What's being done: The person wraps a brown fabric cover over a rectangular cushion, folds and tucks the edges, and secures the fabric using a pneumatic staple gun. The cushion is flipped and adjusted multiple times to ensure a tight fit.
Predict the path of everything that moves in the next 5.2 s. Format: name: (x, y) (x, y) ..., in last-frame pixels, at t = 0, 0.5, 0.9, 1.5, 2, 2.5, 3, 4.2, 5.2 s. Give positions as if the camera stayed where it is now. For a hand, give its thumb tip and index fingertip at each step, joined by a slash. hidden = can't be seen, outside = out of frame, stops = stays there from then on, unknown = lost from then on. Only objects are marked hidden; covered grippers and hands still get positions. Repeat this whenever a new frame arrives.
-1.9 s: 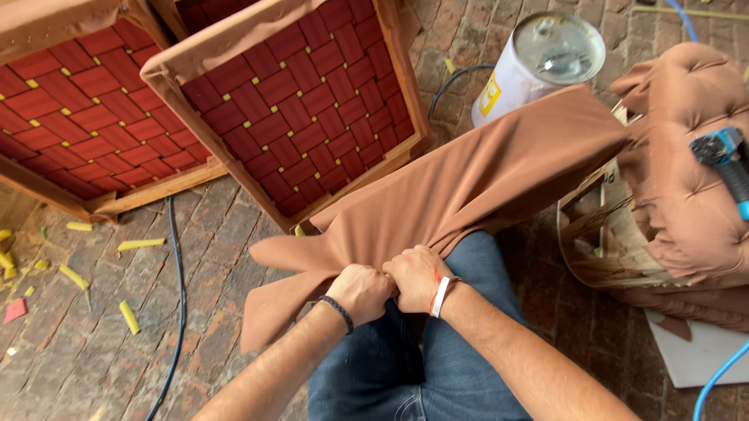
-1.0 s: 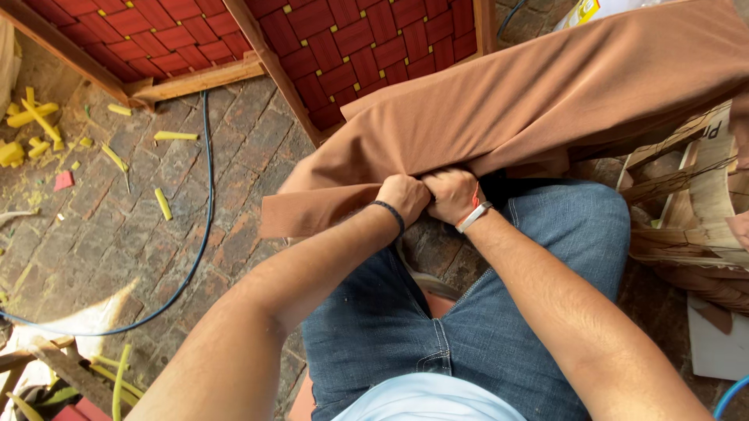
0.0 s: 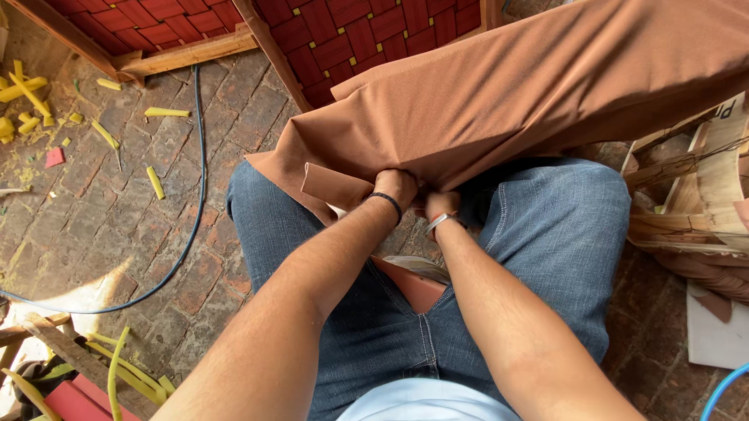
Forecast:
rectangular cushion with brown fabric cover: (527, 88) (515, 94) (509, 95) (475, 59) (479, 76) (475, 82) (468, 74) (474, 79) (471, 87)
blue pneumatic staple gun: hidden hidden hidden hidden hidden outside outside (425, 181) (425, 186)
left hand: (405, 191)/(406, 187) (400, 197)/(406, 186) (396, 201)/(395, 192) (365, 163)/(367, 163) (372, 173)/(369, 174) (378, 174)/(375, 176) (371, 171)/(368, 173) (375, 170)/(373, 169) (370, 167)/(373, 160)
right hand: (420, 173)/(417, 177) (408, 177)/(421, 180) (407, 179)/(434, 172) (386, 141)/(408, 138) (396, 151)/(419, 165) outside outside (434, 203)/(413, 170) (429, 196)/(421, 182)

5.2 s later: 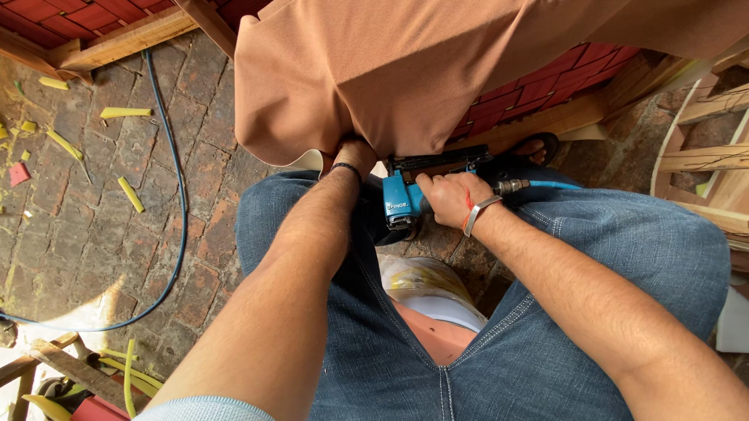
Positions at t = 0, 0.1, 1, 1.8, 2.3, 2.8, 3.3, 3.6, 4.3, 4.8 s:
rectangular cushion with brown fabric cover: (486, 47) (491, 42) (534, 63) (628, 50) (589, 39) (597, 60) (567, 32) outside outside outside
blue pneumatic staple gun: (433, 187) (436, 185) outside outside stops
left hand: (366, 158)/(369, 147) (373, 150)/(375, 140) (426, 206)/(428, 201) (622, 135)/(642, 11) (592, 148)/(631, 36) (600, 150)/(673, 36) (564, 95)/(671, 17) (528, 0)/outside outside (571, 11)/outside
right hand: (439, 198)/(428, 181) (445, 203)/(418, 173) outside outside (703, 63)/(640, 44) (715, 112)/(703, 65) (669, 99)/(653, 92) outside/(608, 1) outside outside/(555, 14)

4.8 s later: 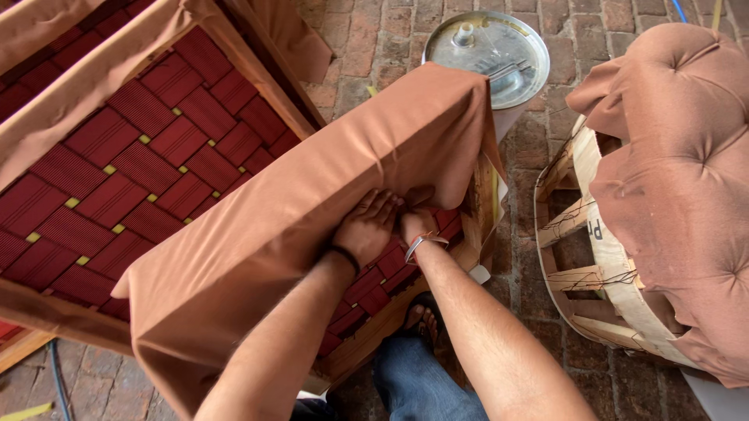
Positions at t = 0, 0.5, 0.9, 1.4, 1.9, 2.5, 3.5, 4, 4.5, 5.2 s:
rectangular cushion with brown fabric cover: (334, 216) (335, 218) (341, 223) (341, 217) (336, 232) (325, 216) (344, 241) (360, 257) (361, 258) (354, 252)
left hand: (390, 220)/(396, 194) (392, 234)/(409, 232) (384, 227)/(400, 229) (384, 225)/(403, 228) (425, 261)/(431, 240) (376, 159)/(390, 136) (356, 165)/(361, 164) (384, 203)/(381, 190) (369, 205)/(376, 197) (384, 213)/(380, 196)
right hand: (398, 202)/(391, 214) (498, 188)/(487, 186) (475, 199)/(470, 197) (464, 180)/(458, 180) (450, 186)/(448, 182) (397, 163)/(392, 161) (353, 176)/(350, 169) (406, 217)/(391, 194) (389, 209)/(383, 201) (404, 205)/(388, 186)

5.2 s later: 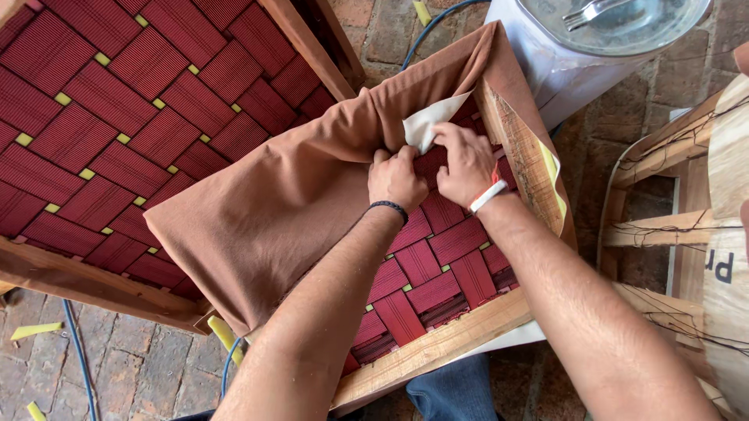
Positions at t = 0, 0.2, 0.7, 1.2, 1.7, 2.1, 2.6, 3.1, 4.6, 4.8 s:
rectangular cushion with brown fabric cover: (374, 222) (374, 227) (382, 221) (379, 234) (305, 304) (237, 139) (421, 213) (432, 247) (365, 301) (365, 287)
left hand: (417, 177)/(415, 154) (414, 180)/(416, 158) (377, 139)/(368, 80) (365, 82)/(367, 58) (129, 254)/(30, 147) (133, 337)/(111, 322) (153, 412)/(177, 376) (140, 269)/(151, 232) (282, 402)/(260, 359) (273, 382)/(259, 338)
right hand: (446, 171)/(428, 144) (436, 165)/(422, 153) (423, 177)/(421, 162) (383, 188)/(393, 190) (565, 245)/(523, 185) (183, 241)/(165, 222) (231, 330)/(241, 287) (309, 402)/(332, 365) (435, 345)/(467, 300) (446, 335)/(475, 292)

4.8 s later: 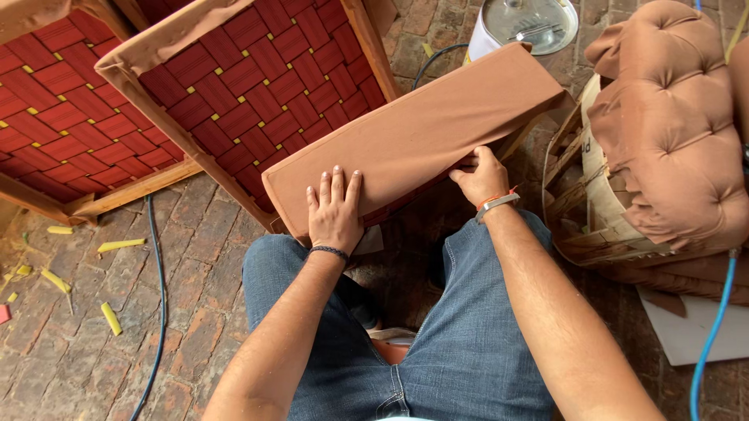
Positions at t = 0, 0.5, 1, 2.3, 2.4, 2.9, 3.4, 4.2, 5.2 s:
rectangular cushion with brown fabric cover: (412, 143) (411, 142) (409, 160) (412, 164) (412, 164) (385, 166) (384, 195) (694, 361) (696, 393)
blue pneumatic staple gun: (744, 161) (744, 161) (744, 161) outside outside outside outside outside outside
left hand: (351, 212)/(355, 171) (349, 214)/(354, 175) (411, 214)/(406, 157) (428, 170)/(450, 134) (431, 166)/(450, 130) (404, 178)/(433, 136) (414, 203)/(453, 176) (698, 395)/outside (543, 271)/(576, 221)
right hand: (451, 170)/(464, 151) (461, 156)/(462, 155) (625, 188)/(641, 182) (734, 214)/(748, 224) (738, 235)/(748, 245) (647, 399)/(663, 416) outside outside outside

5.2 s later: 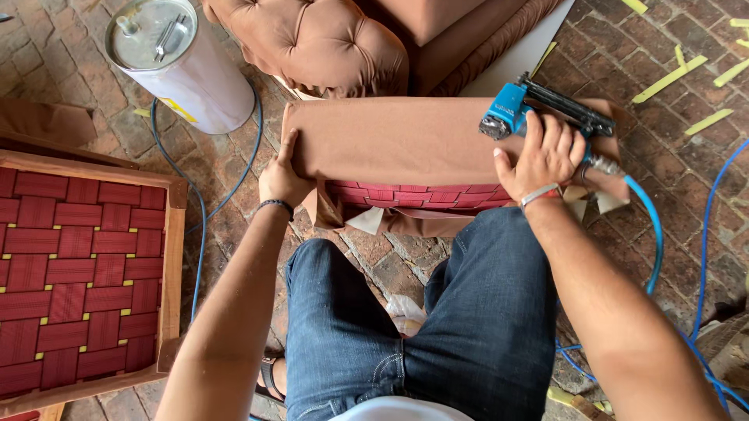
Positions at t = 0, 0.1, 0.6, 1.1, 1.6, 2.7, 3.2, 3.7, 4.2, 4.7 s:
rectangular cushion with brown fabric cover: (445, 152) (442, 153) (444, 156) (445, 156) (452, 159) (455, 154) (456, 156) (455, 165) (457, 171) (451, 169)
blue pneumatic staple gun: (544, 117) (542, 113) (539, 112) (537, 132) stops
left hand: (319, 179)/(292, 129) (320, 188)/(290, 139) (355, 207)/(346, 146) (396, 193)/(401, 168) (398, 162)/(400, 159) (425, 193)/(413, 163) (423, 195)/(420, 178) (419, 207)/(419, 203) (425, 140)/(428, 141) (425, 200)/(442, 164)
right hand: (497, 150)/(533, 114) (498, 148)/(529, 109) (501, 146)/(529, 106) (505, 157)/(533, 112) (443, 177)/(440, 163) (431, 207)/(447, 166) (428, 201)/(435, 180) (441, 207)/(439, 207) (436, 216)/(434, 217) (431, 217)/(426, 218)

